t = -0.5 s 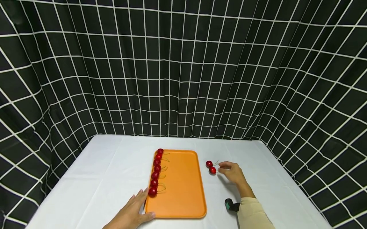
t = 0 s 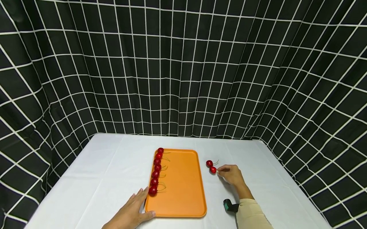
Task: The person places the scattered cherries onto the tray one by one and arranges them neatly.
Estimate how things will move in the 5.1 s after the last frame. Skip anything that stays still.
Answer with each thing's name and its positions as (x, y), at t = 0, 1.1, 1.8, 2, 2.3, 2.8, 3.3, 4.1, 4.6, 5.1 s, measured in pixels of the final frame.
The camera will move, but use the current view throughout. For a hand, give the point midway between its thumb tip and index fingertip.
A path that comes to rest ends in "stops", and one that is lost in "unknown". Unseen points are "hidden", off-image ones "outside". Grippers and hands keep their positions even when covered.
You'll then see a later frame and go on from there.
bright red cherry: (213, 170) (222, 161) (218, 157) (215, 156) (203, 158) (168, 170) (154, 190) (152, 199) stops
right hand: (222, 172) (231, 163) (228, 161) (224, 160) (213, 162) (178, 173) (164, 190) (162, 198) (163, 193) (185, 163)

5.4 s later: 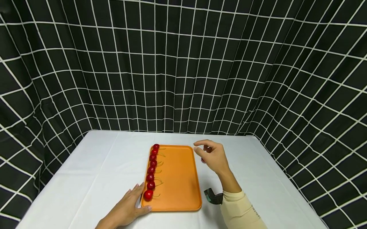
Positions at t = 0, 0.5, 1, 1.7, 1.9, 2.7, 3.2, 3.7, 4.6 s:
dark red cherry: (204, 159) (204, 159) (204, 159) (204, 159) (204, 159) (204, 160) (207, 157) (206, 153) (184, 165)
right hand: (198, 147) (213, 142) (217, 145) (215, 155) (214, 157) (212, 160) (215, 158) (214, 155) (193, 165)

